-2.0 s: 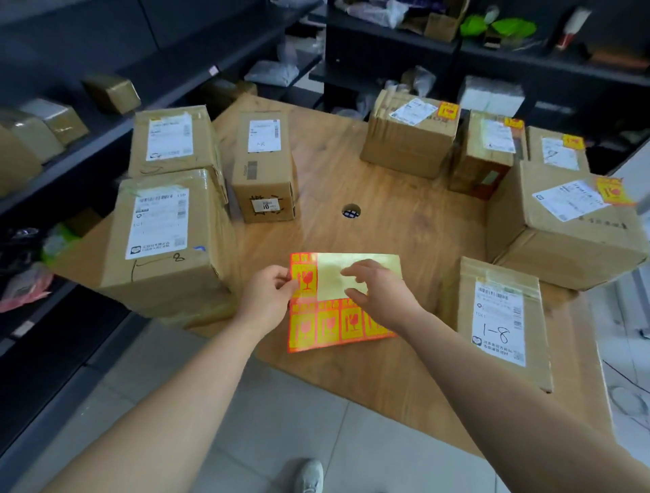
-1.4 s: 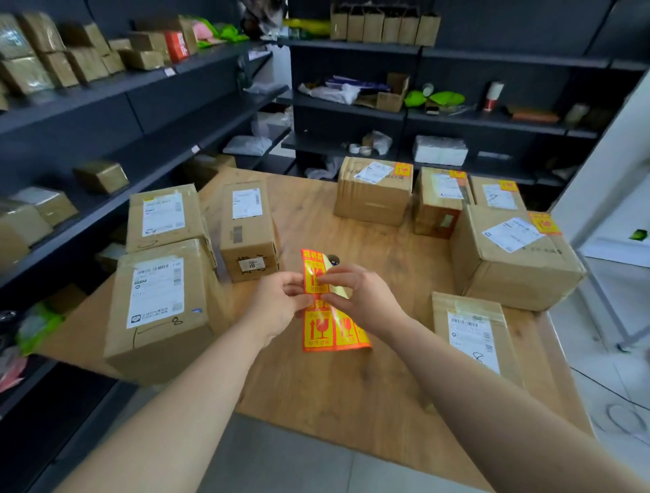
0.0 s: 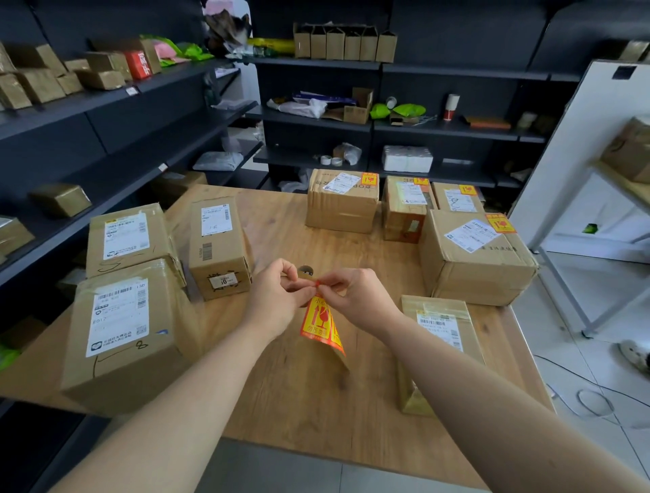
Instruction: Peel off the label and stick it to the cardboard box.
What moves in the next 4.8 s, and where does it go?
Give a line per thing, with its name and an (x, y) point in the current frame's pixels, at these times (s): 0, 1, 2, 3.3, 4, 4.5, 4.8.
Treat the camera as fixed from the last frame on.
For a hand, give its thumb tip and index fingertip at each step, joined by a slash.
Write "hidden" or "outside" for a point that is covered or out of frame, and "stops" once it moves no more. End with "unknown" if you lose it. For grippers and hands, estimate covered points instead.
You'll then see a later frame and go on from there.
yellow sheet of fragile stickers: (323, 325) (314, 335) (288, 341) (299, 346) stops
red and yellow fragile sticker: (314, 289) (327, 291) (358, 283) (462, 296) (464, 294) (457, 306) (458, 309)
left hand: (311, 291)/(292, 283) (301, 292)/(317, 293) (262, 335)/(267, 337) (451, 289)/(451, 285) (440, 296)/(436, 287) (446, 297)/(437, 292) (462, 311)/(450, 304)
right hand: (323, 285)/(317, 283) (335, 283)/(334, 290) (370, 290)/(371, 295) (478, 290)/(478, 298) (480, 297)/(478, 306) (467, 299)/(469, 307) (466, 302)/(465, 309)

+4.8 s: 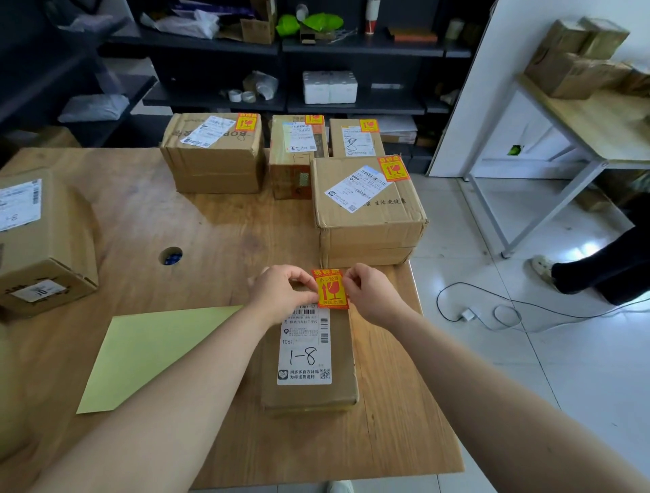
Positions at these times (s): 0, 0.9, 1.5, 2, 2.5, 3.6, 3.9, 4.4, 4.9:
left hand: (327, 295)/(321, 284) (325, 298)/(326, 287) (328, 295)/(322, 289) (328, 297)/(324, 290) (327, 295)/(327, 291) (322, 282)/(326, 270) (318, 276)/(326, 268) (323, 289)/(322, 269) (319, 286)/(320, 267)
right hand: (343, 276)/(343, 284) (347, 281)/(346, 292) (346, 277)/(345, 290) (347, 278)/(347, 291) (346, 282)/(347, 295) (342, 306)/(353, 295) (339, 281)/(333, 266) (337, 289)/(341, 270) (336, 304)/(350, 263)

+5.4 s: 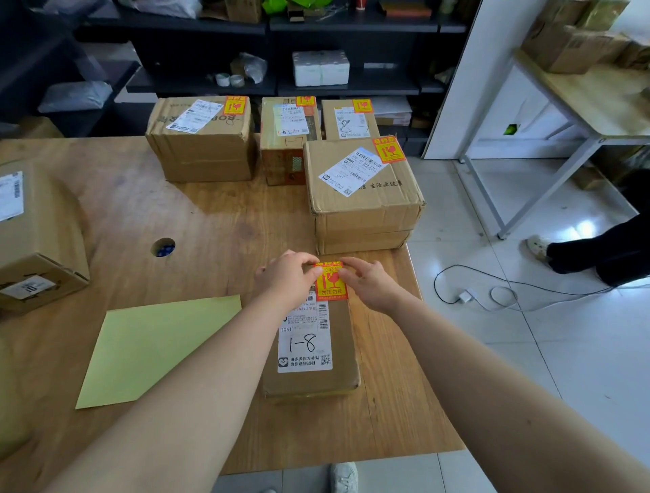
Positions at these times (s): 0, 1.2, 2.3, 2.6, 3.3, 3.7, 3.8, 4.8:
red and yellow fragile sticker: (330, 281) (330, 280) (270, 168) (278, 170) stops
small cardboard box marked 1-8: (310, 335) (306, 332) (247, 201) (256, 201) stops
long cardboard box with barcode: (32, 234) (32, 234) (32, 234) (32, 234) (32, 234) (31, 233) (32, 232) (169, 319)
left hand: (319, 264)/(319, 260) (290, 383)/(267, 359) (226, 223)/(224, 214) (233, 224)/(230, 213) outside (2, 279)/outside (1, 281)/outside (156, 425)/(116, 377)
right hand: (339, 266)/(338, 258) (324, 388)/(346, 346) (254, 225)/(269, 215) (262, 230)/(280, 212) (37, 227)/(51, 203) (21, 243)/(45, 227) (21, 243)/(48, 230) (184, 366)/(180, 346)

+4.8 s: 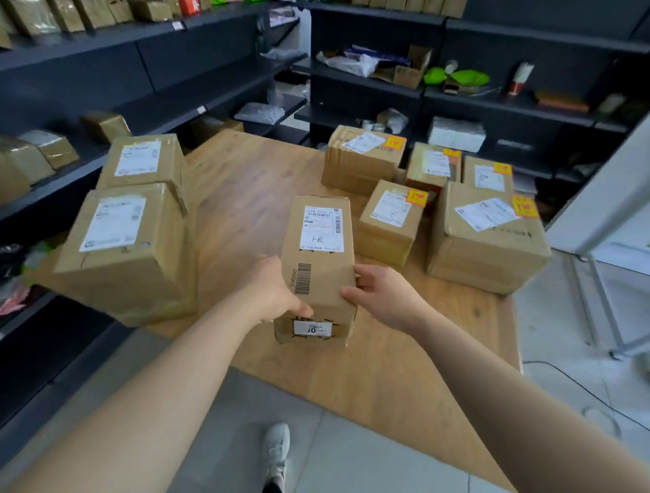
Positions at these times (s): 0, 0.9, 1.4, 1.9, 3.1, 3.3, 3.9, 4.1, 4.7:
yellow sheet of fragile stickers: (296, 295) (296, 295) (290, 293) (290, 293) (332, 240) (312, 237) (358, 259) (353, 269) (363, 226)
long cardboard box with barcode: (318, 266) (408, 323) (410, 328) stops
red and yellow fragile sticker: hidden hidden hidden hidden (316, 289) (323, 293) (354, 283) (356, 290) (361, 246)
left hand: (316, 317)/(296, 279) (368, 356)/(361, 315) (323, 329)/(324, 326) (324, 321)/(325, 313) (304, 212)/(298, 206) (261, 193)/(260, 187) (335, 260)/(333, 257) (338, 261)/(342, 256) (362, 268)/(356, 267)
right hand: (342, 289)/(337, 278) (437, 346)/(446, 336) (391, 303)/(398, 286) (387, 296)/(391, 285) (367, 233)/(390, 206) (364, 249)/(369, 251) (386, 257)/(395, 244) (365, 272)/(366, 271) (372, 275)/(370, 266)

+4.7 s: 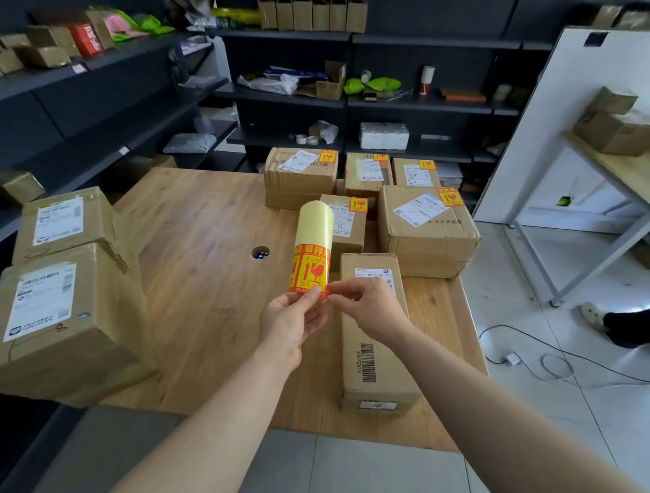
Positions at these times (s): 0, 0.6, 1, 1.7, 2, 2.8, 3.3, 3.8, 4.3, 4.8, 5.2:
yellow sheet of fragile stickers: (313, 247) (311, 246) (317, 252) (286, 299) (265, 315) (209, 332) stops
red and yellow fragile sticker: (314, 268) (323, 270) (320, 272) (355, 288) (364, 287) (357, 295) (383, 272) (379, 261) (372, 274) stops
left hand: (318, 289)/(314, 289) (328, 291)/(326, 291) (323, 292)/(318, 293) (263, 308)/(258, 309) (274, 318)/(276, 329) (342, 292)/(344, 300) (369, 269)/(368, 277) (370, 256)/(367, 263) (364, 270)/(358, 275) stops
right hand: (329, 294)/(326, 285) (336, 293)/(330, 288) (333, 292)/(334, 296) (379, 291)/(378, 299) (383, 293)/(379, 299) (377, 286)/(379, 295) (390, 267)/(395, 275) (387, 260)/(389, 265) (382, 273)/(384, 279) (383, 277)/(383, 284) (382, 279)/(384, 286)

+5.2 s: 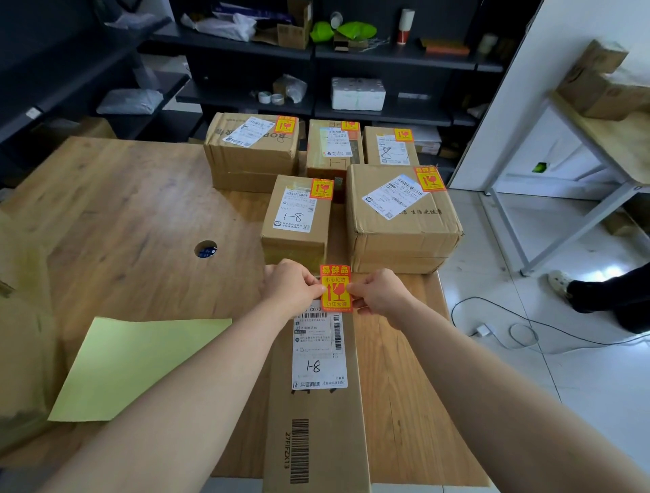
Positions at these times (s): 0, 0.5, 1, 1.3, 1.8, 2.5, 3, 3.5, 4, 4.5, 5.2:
long cardboard box with barcode: (316, 390) (316, 390) (316, 390) (316, 390) (316, 390) (316, 390) (316, 390) (316, 390) (315, 405) (219, 323) (117, 135)
red and yellow fragile sticker: (335, 288) (335, 288) (336, 289) (336, 291) (337, 292) (336, 293) (335, 293) (334, 295) (334, 297) (235, 223) (163, 106)
left hand: (326, 282)/(318, 289) (328, 284)/(316, 281) (326, 285)/(331, 274) (324, 284)/(329, 266) (322, 282)/(328, 266) (322, 275)/(330, 268) (331, 293)/(321, 266) (320, 293)/(316, 267) (292, 335)/(272, 354) (198, 282)/(188, 296) (124, 141)/(125, 143)
right hand: (348, 288)/(350, 297) (344, 289)/(350, 297) (342, 285)/(339, 276) (342, 280)/(337, 265) (345, 273)/(337, 268) (344, 271)/(338, 271) (339, 287)/(347, 267) (346, 303)/(350, 274) (340, 338)/(358, 360) (250, 263)/(262, 282) (169, 140)/(177, 149)

